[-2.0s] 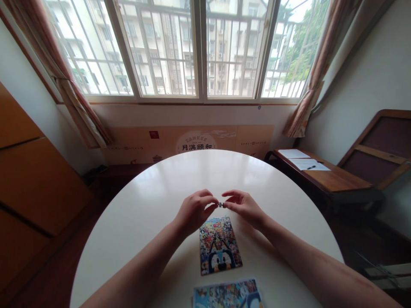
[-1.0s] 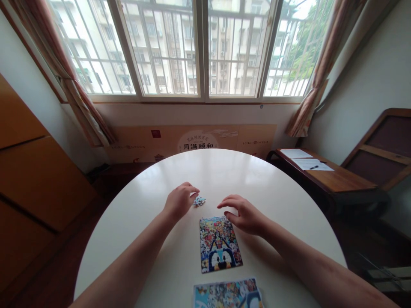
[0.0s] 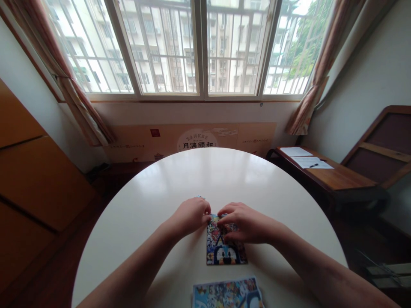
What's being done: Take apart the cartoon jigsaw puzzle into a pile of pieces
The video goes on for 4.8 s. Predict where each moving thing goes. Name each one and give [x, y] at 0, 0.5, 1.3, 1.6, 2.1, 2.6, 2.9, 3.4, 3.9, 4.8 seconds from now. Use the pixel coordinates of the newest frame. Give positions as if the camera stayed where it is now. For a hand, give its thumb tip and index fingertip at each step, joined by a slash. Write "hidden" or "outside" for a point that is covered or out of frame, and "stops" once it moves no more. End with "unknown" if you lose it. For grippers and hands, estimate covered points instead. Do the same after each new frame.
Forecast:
small jigsaw piece: [210, 216] [210, 213] [206, 205] [193, 199] [186, 205] [188, 206] [190, 207] [191, 204] hidden hidden
small jigsaw piece: hidden hidden hidden hidden hidden hidden hidden hidden [213, 217] [206, 199]
left hand: [208, 217]/[210, 219] [210, 216]/[212, 214] [202, 205]/[205, 205] [192, 199]/[194, 198] [182, 206]/[183, 204] [180, 210]/[183, 208] [184, 210]/[187, 210] [190, 202]/[187, 204] [212, 220]/[213, 219] [202, 200]/[204, 200]
right hand: [227, 238]/[218, 232] [226, 240]/[217, 231] [226, 239]/[217, 231] [225, 241]/[217, 230] [225, 242]/[217, 231] [225, 243]/[217, 231] [225, 241]/[217, 231] [226, 240]/[214, 223] [231, 231]/[221, 223] [230, 233]/[222, 225]

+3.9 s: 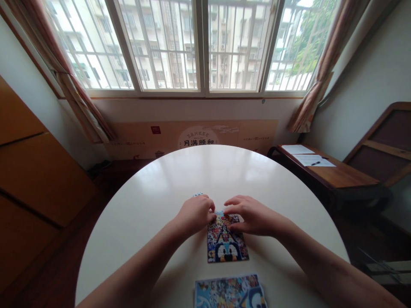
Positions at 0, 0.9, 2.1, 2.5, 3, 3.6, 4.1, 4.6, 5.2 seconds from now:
small jigsaw piece: [215, 214] [208, 196] hidden hidden hidden hidden hidden hidden hidden
small jigsaw piece: hidden hidden [217, 214] [219, 213] [219, 212] [219, 213] [219, 214] [219, 215] [201, 194]
left hand: [214, 217]/[214, 216] [204, 196]/[205, 196] [215, 208]/[215, 207] [217, 214]/[219, 213] [215, 214]/[218, 212] [217, 212]/[220, 212] [217, 213]/[219, 212] [216, 213]/[218, 212] [199, 193]/[199, 193]
right hand: [232, 228]/[223, 220] [231, 229]/[224, 222] [228, 228]/[222, 216] [229, 223]/[224, 213] [231, 218]/[226, 213] [230, 212]/[228, 215] stops

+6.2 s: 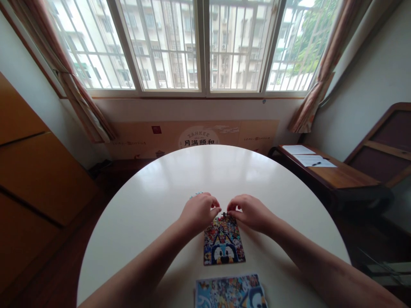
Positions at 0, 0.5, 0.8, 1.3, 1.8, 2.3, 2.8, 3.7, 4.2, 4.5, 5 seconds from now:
small jigsaw piece: [225, 215] [228, 213] [228, 214] [229, 214] [227, 213] [228, 211] [229, 210] [229, 209] [229, 206] [229, 201] [227, 202]
small jigsaw piece: hidden hidden hidden [224, 214] [224, 214] [224, 213] [223, 213] [224, 205] [210, 198] [202, 195] [191, 189]
left hand: [219, 209]/[219, 211] [221, 213]/[221, 216] [220, 213]/[221, 218] [220, 213]/[221, 218] [220, 212]/[221, 216] [220, 211]/[221, 213] [221, 211]/[221, 213] [219, 205]/[221, 208] [224, 220]/[228, 221] [226, 217]/[230, 219] [187, 188]/[187, 193]
right hand: [230, 212]/[228, 215] [233, 211]/[225, 211] [234, 212]/[224, 209] [234, 216]/[222, 214] [234, 213]/[222, 211] [234, 211]/[226, 211] [234, 216]/[225, 222] [234, 209]/[222, 196] [234, 206]/[225, 194] [233, 200]/[227, 190] [231, 201]/[226, 194]

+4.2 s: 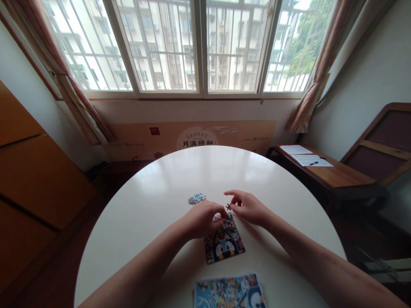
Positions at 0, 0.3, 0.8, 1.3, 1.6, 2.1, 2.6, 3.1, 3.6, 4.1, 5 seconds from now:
small jigsaw piece: [228, 206] [228, 202] [226, 203] [225, 204] [226, 204] [225, 203] [223, 202] [190, 183] [182, 185] [183, 187] hidden
small jigsaw piece: [208, 199] [201, 195] [189, 190] [189, 195] hidden hidden hidden hidden hidden hidden hidden
left hand: [222, 220]/[227, 222] [225, 218]/[229, 219] [186, 189]/[186, 194] [187, 192]/[188, 196] [188, 192]/[191, 195] [188, 192]/[190, 195] [220, 203]/[220, 206] [187, 182]/[189, 188] [174, 185]/[177, 181] [180, 186]/[181, 188] [190, 189]/[190, 195]
right hand: [233, 206]/[223, 195] [231, 201]/[225, 190] [229, 202]/[225, 194] [228, 203]/[224, 196] [228, 203]/[224, 197] [229, 202]/[224, 196] [225, 201]/[221, 194] [229, 198]/[223, 192] [230, 197]/[224, 192] [229, 198]/[223, 194] [230, 200]/[223, 198]

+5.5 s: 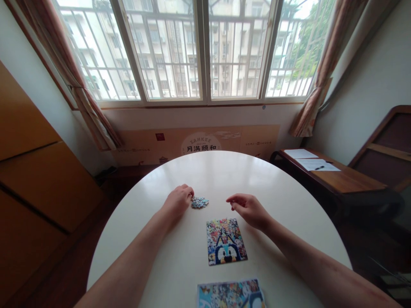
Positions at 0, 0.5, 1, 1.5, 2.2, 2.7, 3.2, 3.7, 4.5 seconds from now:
small jigsaw piece: hidden hidden hidden hidden [210, 223] [211, 223] [210, 220] [192, 202] hidden
left hand: [190, 195]/[193, 198] [186, 193]/[194, 195] [181, 190]/[187, 189] [180, 185]/[182, 181] [212, 227]/[209, 224] [210, 226]/[208, 226] [208, 220]/[209, 222] [193, 200]/[192, 200] [216, 224]/[217, 221]
right hand: [232, 205]/[226, 203] [231, 206]/[225, 204] [238, 206]/[225, 202] [232, 205]/[222, 203] [227, 220]/[215, 221] [226, 225]/[216, 228] [227, 226]/[215, 229] [227, 226]/[214, 229] [231, 224]/[222, 228]

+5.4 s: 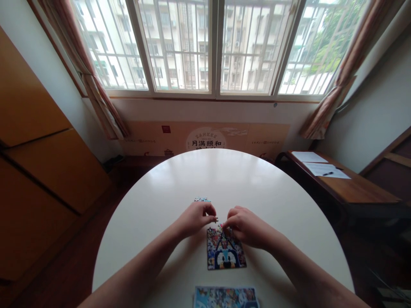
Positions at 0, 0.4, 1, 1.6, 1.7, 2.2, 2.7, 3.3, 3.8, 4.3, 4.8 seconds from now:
small jigsaw piece: [216, 219] [197, 198] [199, 202] hidden hidden hidden hidden hidden hidden hidden hidden
small jigsaw piece: hidden hidden hidden [223, 225] [223, 224] [223, 224] [203, 196] hidden hidden hidden hidden
left hand: [216, 219]/[215, 219] [196, 196]/[196, 195] [199, 197]/[200, 197] [222, 228]/[220, 226] [221, 229]/[220, 226] [220, 226]/[221, 226] [202, 198]/[202, 198] [201, 197]/[200, 199] [223, 242]/[230, 242] [222, 240]/[229, 241] [223, 236]/[227, 234]
right hand: [233, 230]/[222, 235] [229, 230]/[222, 235] [232, 221]/[222, 221] [233, 226]/[229, 223] [233, 228]/[227, 225] [232, 227]/[227, 225] [232, 227]/[227, 225] [233, 226]/[226, 226] [234, 232]/[229, 229] [236, 231]/[231, 228] [230, 221]/[229, 220]

